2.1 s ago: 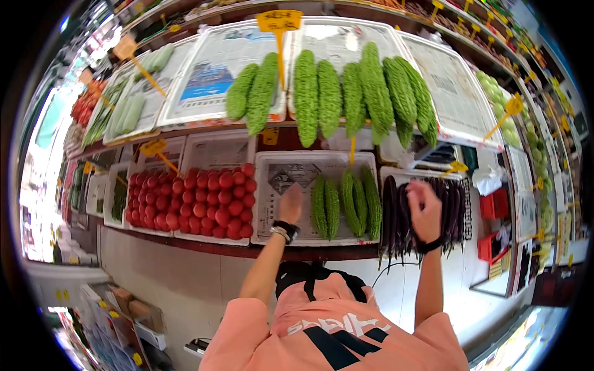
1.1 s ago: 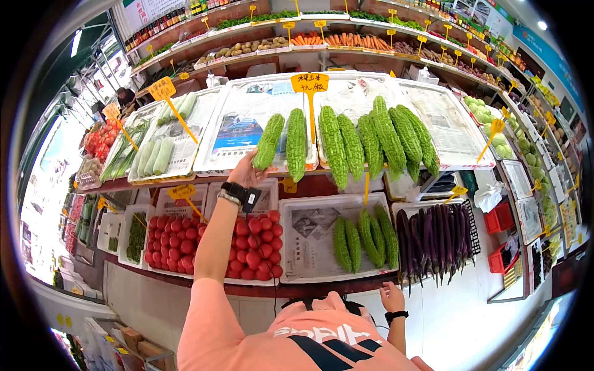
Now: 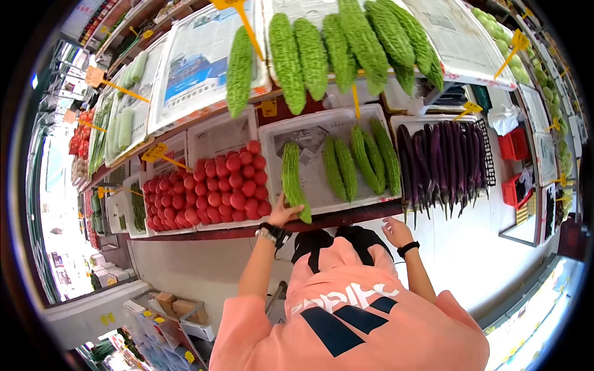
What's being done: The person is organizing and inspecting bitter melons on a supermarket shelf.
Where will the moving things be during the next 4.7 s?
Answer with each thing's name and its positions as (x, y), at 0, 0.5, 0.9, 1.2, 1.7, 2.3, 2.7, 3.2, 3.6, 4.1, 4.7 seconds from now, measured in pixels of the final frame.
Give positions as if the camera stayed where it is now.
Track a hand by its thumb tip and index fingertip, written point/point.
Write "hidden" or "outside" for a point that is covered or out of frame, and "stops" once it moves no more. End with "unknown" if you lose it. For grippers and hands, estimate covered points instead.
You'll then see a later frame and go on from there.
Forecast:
light green bitter melon: (293, 181) (319, 167) (319, 169) stops
long green bitter melon: (239, 71) (239, 71) (239, 71) (239, 71) (239, 71) (232, 110) (258, 205) (298, 169) (297, 164) (296, 164) (305, 166)
left hand: (302, 209)/(292, 191) (329, 185)/(308, 175) (326, 188)/(311, 178) (277, 155)/(282, 151) (226, 84)/(248, 88) (233, 149)/(250, 144) (264, 244)/(270, 237) (305, 192)/(296, 194) (308, 186)/(293, 190) (305, 191)/(291, 184) (314, 194)/(302, 185)
right hand: (384, 228)/(387, 222) (411, 254)/(413, 250) (402, 243)/(403, 239) (395, 233)/(396, 227) (391, 233)/(392, 227) (395, 231)/(397, 226) (374, 220)/(375, 214) (391, 229)/(393, 224) (404, 239)/(406, 234) (401, 236)/(402, 230) (404, 210)/(405, 203)

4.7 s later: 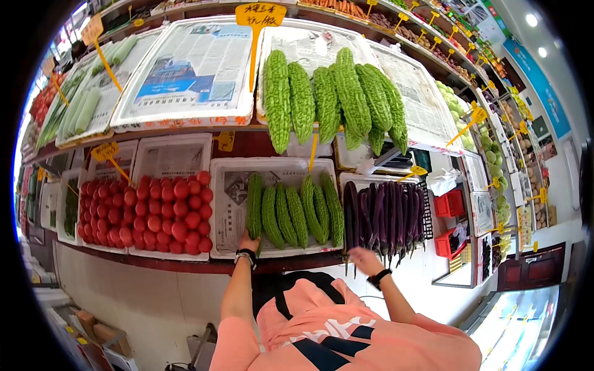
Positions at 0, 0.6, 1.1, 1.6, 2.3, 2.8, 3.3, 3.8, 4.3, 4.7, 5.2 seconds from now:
pale green bitter melon: (353, 94) (353, 94) (349, 84) (350, 83) (244, 206) (247, 258) (234, 207) (238, 205) (237, 206) stops
left hand: (258, 237)/(247, 226) (254, 257)/(248, 251) (219, 295)/(217, 291) (210, 290)/(208, 287) (211, 257)/(184, 236) (236, 262)/(244, 245) (240, 220)/(230, 211) (244, 209)/(233, 201) (242, 218)/(228, 209) (242, 223)/(232, 216) (242, 223)/(232, 216)
right hand: (353, 258)/(353, 252) (382, 141)/(395, 122) (347, 114)/(370, 91) (351, 102)/(372, 88) (293, 264)/(295, 231) (279, 269)/(277, 254) (325, 301)/(333, 296) (328, 333)/(331, 331) (324, 336)/(325, 336) stops

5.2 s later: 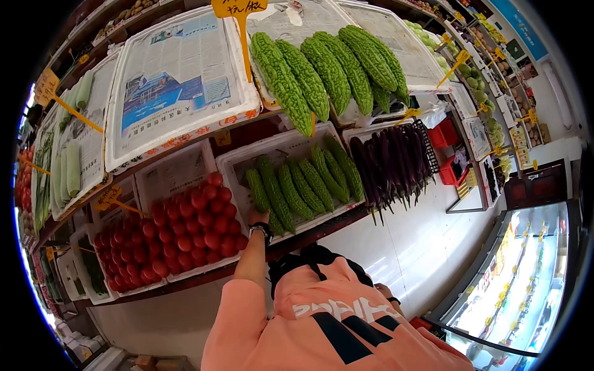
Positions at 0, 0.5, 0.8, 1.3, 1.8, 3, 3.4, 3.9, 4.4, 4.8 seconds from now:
long bumpy bitter melon: (280, 83) (280, 83) (283, 78) (279, 79) (306, 135) (255, 199) (254, 198) (256, 200) (253, 207) (253, 207)
left hand: (268, 209)/(255, 205) (280, 129)/(275, 126) (311, 102)/(271, 88) (293, 90)/(279, 81) (296, 191)/(278, 148) (258, 218)/(240, 208) (260, 218)/(241, 213) (260, 225)/(248, 218) (255, 236)/(252, 231) (249, 248)/(248, 242)
right hand: (373, 286)/(373, 286) (368, 277)/(367, 278) (366, 282)/(364, 283) (359, 293)/(357, 293) (364, 281)/(363, 282) (370, 287)/(369, 287) (367, 295)/(367, 294) (373, 273)/(371, 273) (423, 162)/(423, 157) (373, 74)/(394, 58)

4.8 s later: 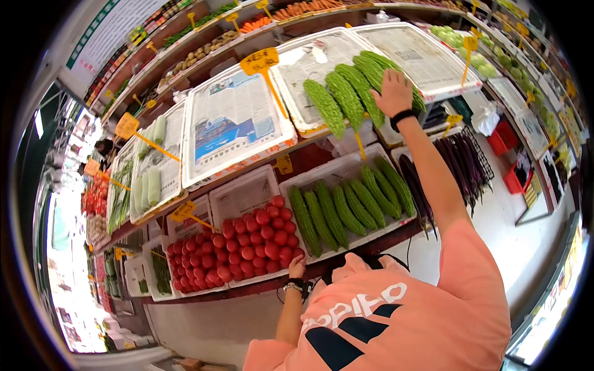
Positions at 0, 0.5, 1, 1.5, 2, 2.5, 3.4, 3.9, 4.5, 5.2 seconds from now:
plump green bitter melon: (374, 74) (375, 74) (362, 69) (322, 223) (309, 212) (308, 214) (309, 212) (310, 218) stops
tapered bumpy bitter melon: (325, 108) (325, 108) (325, 108) (325, 108) (325, 108) (325, 108) (325, 108) (325, 108) (325, 108) (318, 122)
left hand: (303, 259)/(303, 254) (298, 273)/(299, 270) (297, 257)/(297, 253) (328, 230)/(327, 225) (321, 223)/(310, 224) (318, 223)/(307, 227) (315, 222)/(302, 222) (315, 225)/(303, 223) (319, 246)/(307, 243) (326, 244)/(310, 235)
right hand: (376, 90)/(389, 71) (377, 88)/(377, 71) (388, 99)/(391, 83) (339, 240)/(341, 222) (373, 254)/(372, 239) (408, 265)/(411, 257) (404, 255)/(406, 246) (377, 173)/(371, 168) (343, 111)/(324, 125) (328, 139)/(327, 145)

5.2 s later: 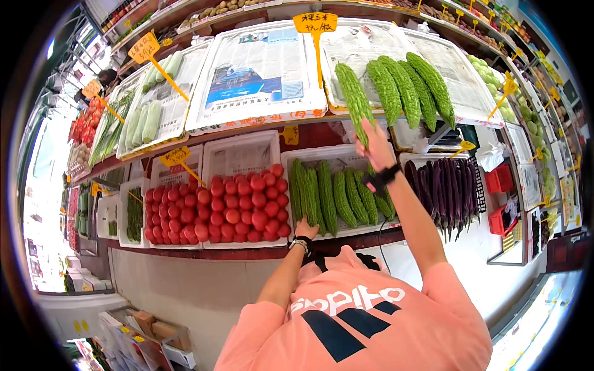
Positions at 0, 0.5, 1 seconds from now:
tapered bumpy bitter melon: (355, 102) (349, 186) (328, 190)
right hand: (366, 122)/(362, 127) (368, 212)/(365, 206) (329, 212)/(341, 206)

